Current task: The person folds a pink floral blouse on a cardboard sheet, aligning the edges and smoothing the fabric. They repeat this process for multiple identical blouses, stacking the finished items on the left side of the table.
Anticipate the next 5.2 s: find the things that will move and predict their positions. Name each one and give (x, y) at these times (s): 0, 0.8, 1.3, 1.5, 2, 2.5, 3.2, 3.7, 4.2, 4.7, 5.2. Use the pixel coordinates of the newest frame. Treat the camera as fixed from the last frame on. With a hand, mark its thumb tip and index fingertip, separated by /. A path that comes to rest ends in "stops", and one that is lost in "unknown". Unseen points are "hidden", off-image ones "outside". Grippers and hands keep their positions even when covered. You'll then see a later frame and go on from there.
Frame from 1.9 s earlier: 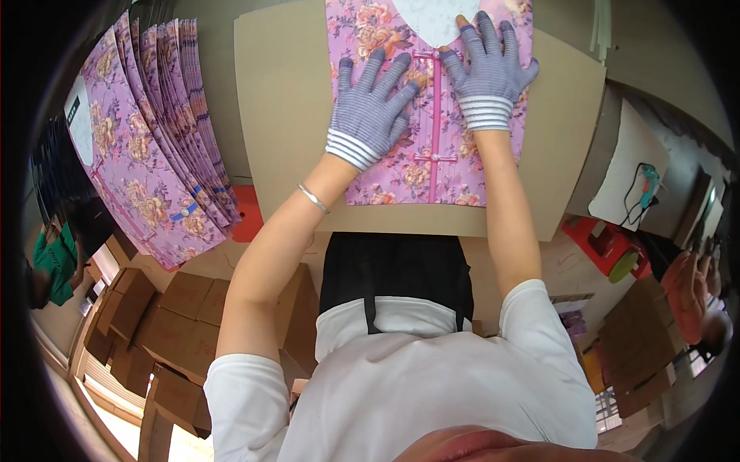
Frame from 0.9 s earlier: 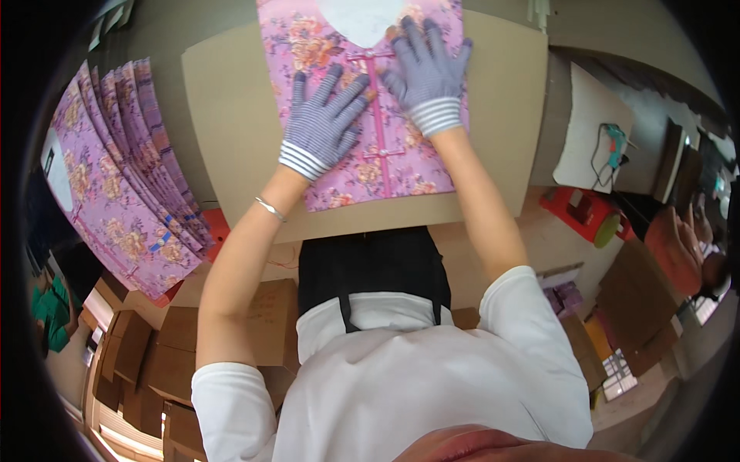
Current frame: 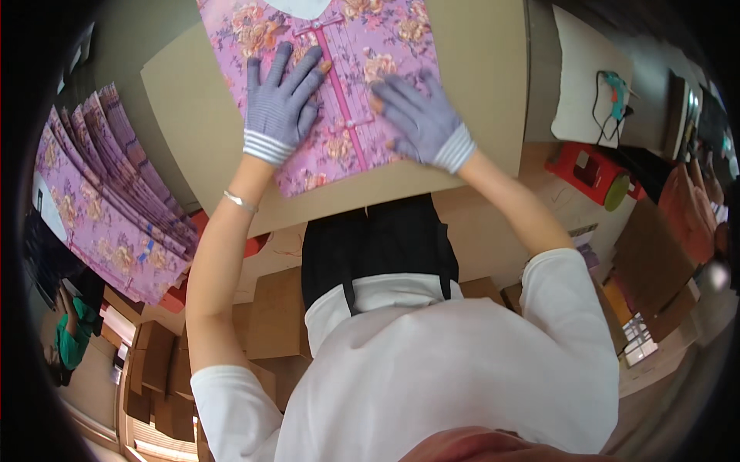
pink floral paper blouse with cardboard backing: (331, 64) (345, 99) (249, 138) (118, 206) (105, 230) stops
pink floral paper blouse with cardboard backing: (341, 87) (341, 87) (341, 87) (341, 87) (351, 77) (370, 119) (312, 105) (315, 109) (314, 119) (332, 140) (348, 129)
left hand: (310, 97)/(328, 63) (308, 144)/(310, 110) (204, 236)/(172, 224) (103, 273)/(87, 268) (131, 223)/(107, 218) (229, 154)/(187, 147) (318, 121)/(298, 86) (257, 126)/(228, 103) (208, 143)/(173, 115) (314, 119)/(253, 92) (334, 152)/(309, 113)
right hand: (391, 136)/(379, 98) outside (368, 119)/(360, 89) (168, 204)/(156, 172) (518, 84)/(540, 76) (598, 176)/(614, 160) (339, 105)/(346, 74) (448, 73)/(441, 45) (545, 79)/(549, 57) (348, 170)/(350, 142) (361, 134)/(366, 114)

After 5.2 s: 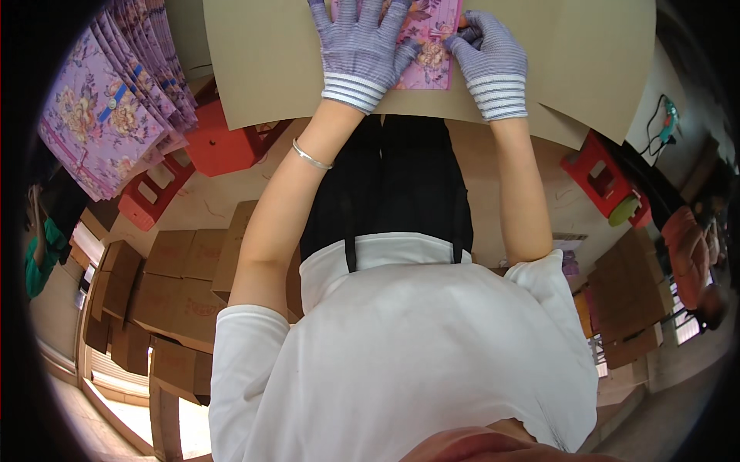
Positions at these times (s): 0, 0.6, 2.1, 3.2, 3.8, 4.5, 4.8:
pink floral paper blouse with cardboard backing: (451, 23) (453, 30) outside outside outside outside outside
left hand: (407, 51)/outside (412, 44)/outside outside outside outside outside outside
right hand: (449, 42)/(462, 24) (459, 38)/(466, 22) (438, 87)/(464, 42) (487, 65)/(511, 31) outside outside outside

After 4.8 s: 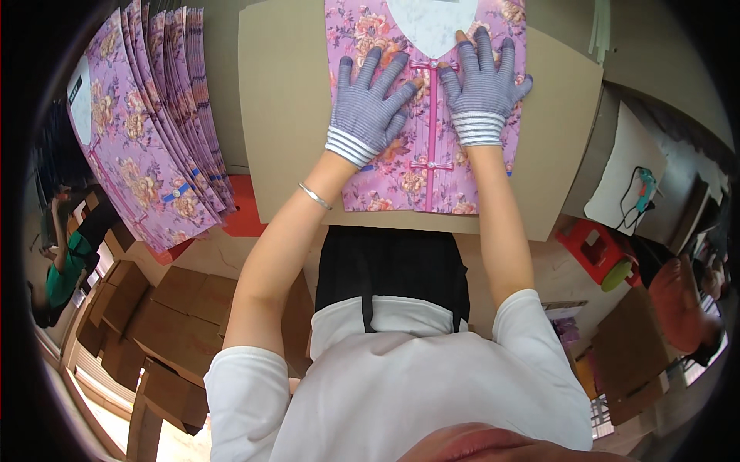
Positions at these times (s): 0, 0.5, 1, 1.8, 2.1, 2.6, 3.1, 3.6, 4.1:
pink floral paper blouse with cardboard backing: (430, 90) (429, 92) (427, 94) (422, 104) (428, 104) (418, 114) (425, 113) (417, 122) (412, 124)
left hand: (398, 108)/(417, 81) (398, 110)/(413, 80) (402, 110)/(417, 85) (385, 112)/(406, 90) (394, 106)/(417, 82) (384, 127)/(406, 103) (381, 136)/(408, 112) (377, 121)/(407, 101) (379, 104)/(404, 90)
right hand: (443, 67)/(460, 37) (442, 66)/(459, 37) (440, 82)/(457, 50) (448, 72)/(444, 30) (433, 228)/(433, 198) (433, 173)/(431, 141) outside (463, 118)/(470, 88) (510, 194)/(501, 185)

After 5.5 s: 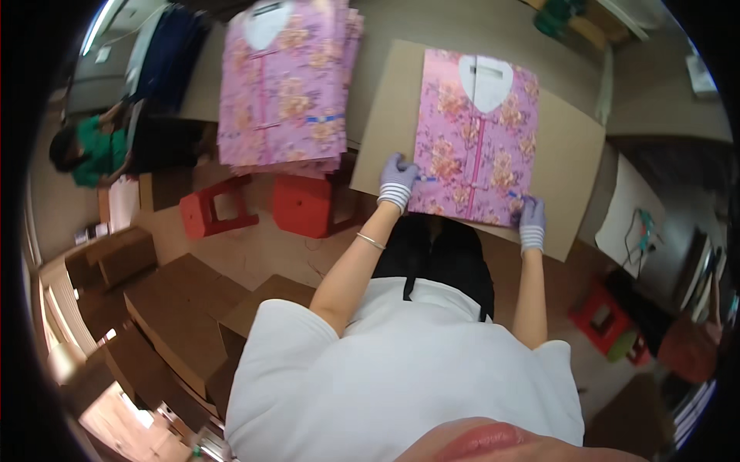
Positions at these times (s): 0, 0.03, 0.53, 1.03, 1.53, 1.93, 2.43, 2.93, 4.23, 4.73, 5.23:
pink floral paper blouse with cardboard backing: (478, 139) (471, 139) (293, 78) (275, 82) stops
pink floral paper blouse with cardboard backing: (480, 144) (480, 144) (480, 144) (489, 144) (525, 158) (517, 146) (497, 144) (493, 145) (506, 163) (504, 167) (508, 150)
left hand: (409, 163)/(401, 154) (410, 163)/(401, 153) (233, 129)/(218, 113) (379, 139)/(387, 115) (424, 144)/(405, 114) (399, 107)/(393, 95) (487, 159)/(490, 133) (485, 153)/(481, 124) (499, 166)/(505, 137) (489, 181)/(501, 152) (489, 184)/(501, 157)
right hand: (523, 195)/(523, 196) (523, 192)/(521, 197) (424, 177)/(414, 172) (590, 207)/(602, 207) (629, 240)/(640, 232) (622, 223)/(634, 206) (508, 155)/(517, 142) (521, 152)/(534, 134) (504, 178)/(510, 170) (512, 173)/(512, 172) (496, 206)/(510, 189)

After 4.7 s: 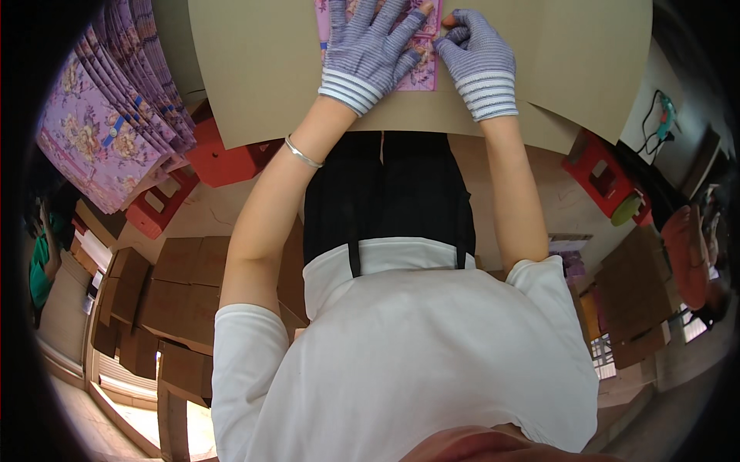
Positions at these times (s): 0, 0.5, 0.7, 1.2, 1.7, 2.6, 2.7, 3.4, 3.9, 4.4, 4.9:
pink floral paper blouse with cardboard backing: (439, 25) outside outside outside outside outside outside outside stops
right hand: (450, 36)/(450, 34) (433, 87)/(452, 60) (433, 93)/(453, 62) (430, 97)/(452, 73) (433, 79)/(457, 55) (586, 76)/(600, 64) (631, 68)/(633, 66) outside outside outside outside

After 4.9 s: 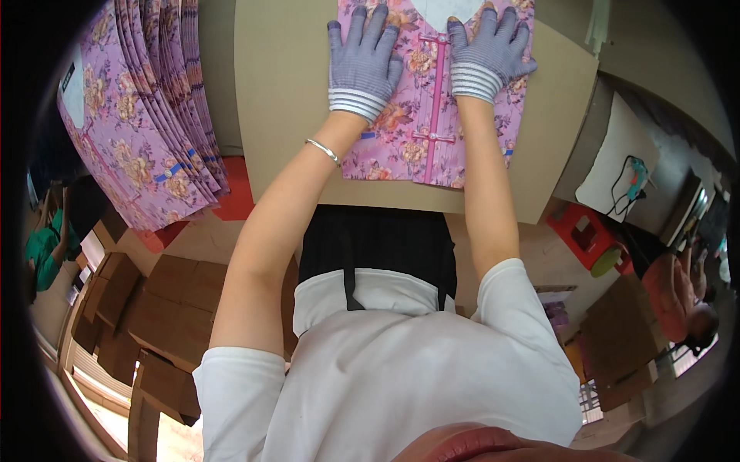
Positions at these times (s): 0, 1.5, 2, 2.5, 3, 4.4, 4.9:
pink floral paper blouse with cardboard backing: (435, 67) (433, 75) (428, 77) (427, 103) (424, 103) (177, 131) (137, 94)
left hand: (394, 58)/(392, 26) (406, 87)/(430, 67) (407, 82)/(423, 63) (397, 111)/(424, 92) (393, 126)/(419, 103) (162, 199)/(139, 183) (123, 143)/(100, 144)
right hand: (452, 24)/(489, 14) (469, 60)/(471, 30) (455, 120)/(456, 91) (438, 214)/(447, 188) (476, 41)/(473, 6) (311, 188)/(300, 156) (504, 155)/(500, 147)

